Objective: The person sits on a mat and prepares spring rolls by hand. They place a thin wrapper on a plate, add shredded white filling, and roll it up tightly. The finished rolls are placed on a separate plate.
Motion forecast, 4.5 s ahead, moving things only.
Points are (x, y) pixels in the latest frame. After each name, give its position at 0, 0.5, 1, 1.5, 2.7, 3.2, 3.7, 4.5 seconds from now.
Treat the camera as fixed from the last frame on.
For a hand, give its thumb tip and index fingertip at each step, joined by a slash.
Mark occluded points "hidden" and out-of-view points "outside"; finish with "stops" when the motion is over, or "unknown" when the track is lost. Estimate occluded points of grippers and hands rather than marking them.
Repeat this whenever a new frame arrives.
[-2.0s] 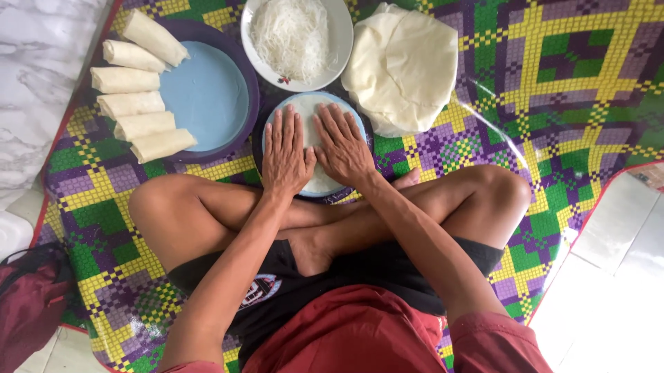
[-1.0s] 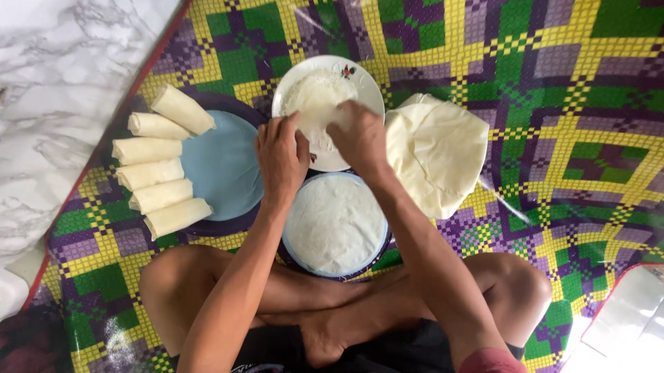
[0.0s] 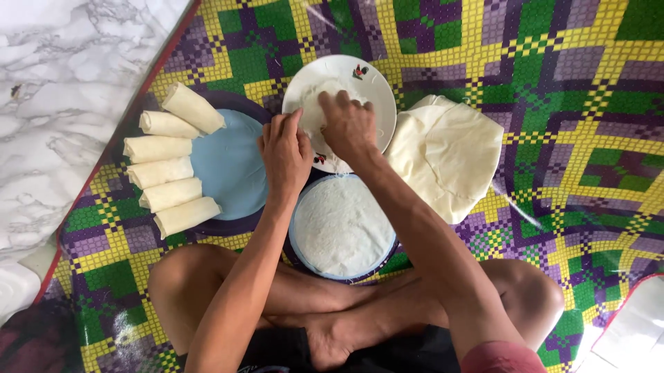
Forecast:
left hand: (297, 131)/(301, 114) (304, 138)/(310, 119) (296, 136)/(299, 117) (306, 140)/(312, 121) (313, 138)/(315, 118) (312, 139)/(323, 105) (309, 143)/(315, 117) (309, 143)/(319, 114)
right hand: (329, 126)/(324, 105) (370, 133)/(367, 114) (338, 121)/(341, 86) (358, 126)/(354, 114) (355, 126)/(355, 126) (359, 124)/(353, 119) (353, 137)/(355, 135) (351, 144)/(362, 112)

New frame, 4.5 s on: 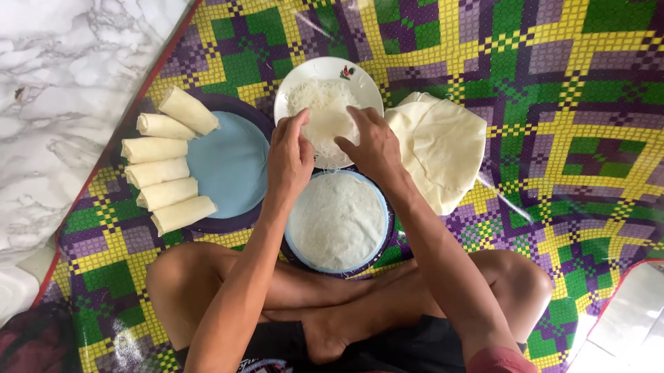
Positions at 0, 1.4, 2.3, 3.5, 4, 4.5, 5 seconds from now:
small bunch of shredded white filling: hidden (334, 125) (337, 122) (326, 121) (325, 131) (324, 136) (313, 117)
left hand: (299, 139)/(307, 111) (347, 153)/(329, 96) (333, 121)/(341, 114) (319, 113)/(324, 101) (302, 134)/(303, 119) (324, 140)/(327, 132) (300, 112)/(305, 106)
right hand: (340, 140)/(349, 108) (351, 123)/(335, 111) (343, 133)/(335, 113) (335, 147)/(333, 135) (361, 133)/(359, 126) (341, 149)/(338, 120) (352, 139)/(348, 132)

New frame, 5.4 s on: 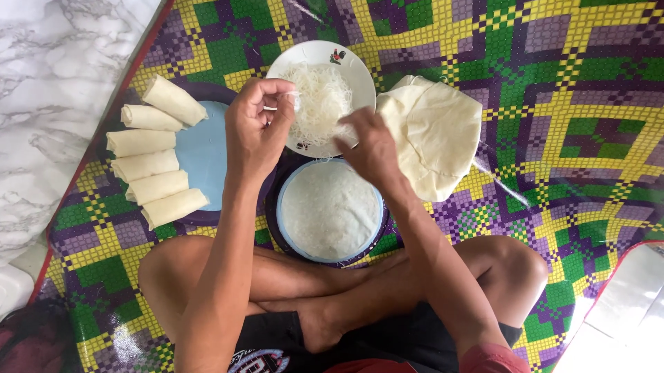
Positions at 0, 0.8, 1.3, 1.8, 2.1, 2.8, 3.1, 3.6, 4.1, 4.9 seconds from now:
small bunch of shredded white filling: (293, 100) (307, 109) (318, 110) (310, 104) (305, 100) (319, 113) (325, 160) (333, 240) (337, 240) (336, 244)
left hand: (289, 99)/(293, 90) (307, 113)/(306, 94) (322, 114)/(325, 92) (304, 94)/(310, 73) (302, 93)/(308, 74) (319, 117)/(323, 99) (320, 155)/(325, 139) (319, 241)/(322, 226) (322, 249)/(328, 237) (323, 252)/(326, 235)
right hand: (339, 142)/(340, 126) (331, 115)/(330, 88) (334, 128)/(320, 96) (340, 125)/(332, 123) (337, 144)/(340, 101) (345, 129)/(339, 97) (330, 173)/(327, 160) (348, 242)/(347, 239) (351, 243)/(346, 236) (356, 245)/(347, 239)

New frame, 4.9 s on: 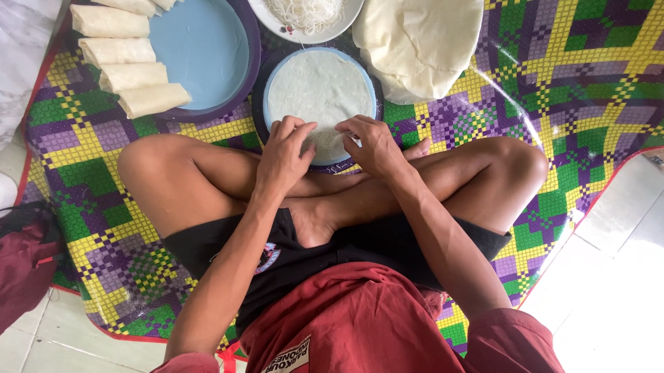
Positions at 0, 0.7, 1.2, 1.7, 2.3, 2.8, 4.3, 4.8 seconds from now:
left hand: (313, 146)/(315, 126) (317, 142)/(312, 139) (316, 143)/(312, 142) (321, 146)/(320, 138) (310, 143)/(314, 130) (317, 147)/(315, 133) (319, 142)/(313, 128) (285, 67)/(287, 59)
right hand: (346, 137)/(337, 130) (340, 136)/(331, 129) (340, 136)/(332, 129) (335, 143)/(325, 134) (343, 133)/(334, 126) (340, 136)/(334, 131) (348, 132)/(342, 125) (304, 55)/(308, 48)

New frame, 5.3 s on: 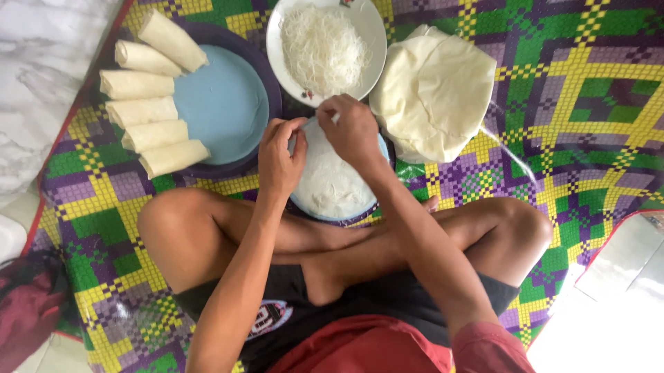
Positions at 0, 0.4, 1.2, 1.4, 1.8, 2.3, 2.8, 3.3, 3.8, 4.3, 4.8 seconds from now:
left hand: (298, 130)/(304, 122) (325, 199)/(329, 187) (336, 206)/(333, 200) (336, 206)/(334, 196) (332, 211)/(323, 196) (329, 208)/(327, 196) (324, 203)/(323, 193) (331, 209)/(326, 199) (330, 207)/(329, 194) (335, 209)/(328, 203) (332, 208)/(327, 200)
right hand: (319, 113)/(321, 113) (345, 202)/(342, 200) (354, 199)/(354, 199) (359, 198)/(358, 198) (354, 203)/(356, 195) (356, 202)/(354, 193) (357, 201)/(350, 191) (353, 198)/(353, 199) (359, 198)/(357, 192) (353, 204)/(353, 201) (360, 200)/(358, 195)

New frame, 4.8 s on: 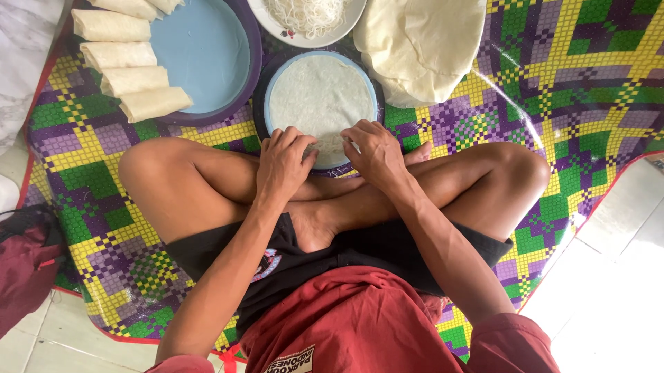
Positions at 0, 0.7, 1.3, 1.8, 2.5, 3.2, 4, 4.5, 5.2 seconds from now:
small bunch of shredded white filling: (329, 145) (327, 145) (327, 143) (329, 142) (328, 143) (325, 143) (319, 135) stops
left hand: (317, 153)/(312, 144) (319, 156)/(317, 141) (318, 153)/(312, 141) (318, 149)/(315, 138) (318, 139)/(315, 140) (312, 134)/(318, 129) (284, 8)/outside outside (275, 1)/outside
right hand: (346, 143)/(344, 139) (339, 154)/(336, 140) (339, 150)/(337, 139) (343, 137)/(344, 138) (341, 134)/(336, 133) (336, 137)/(328, 125) (299, 26)/outside (311, 18)/outside outside

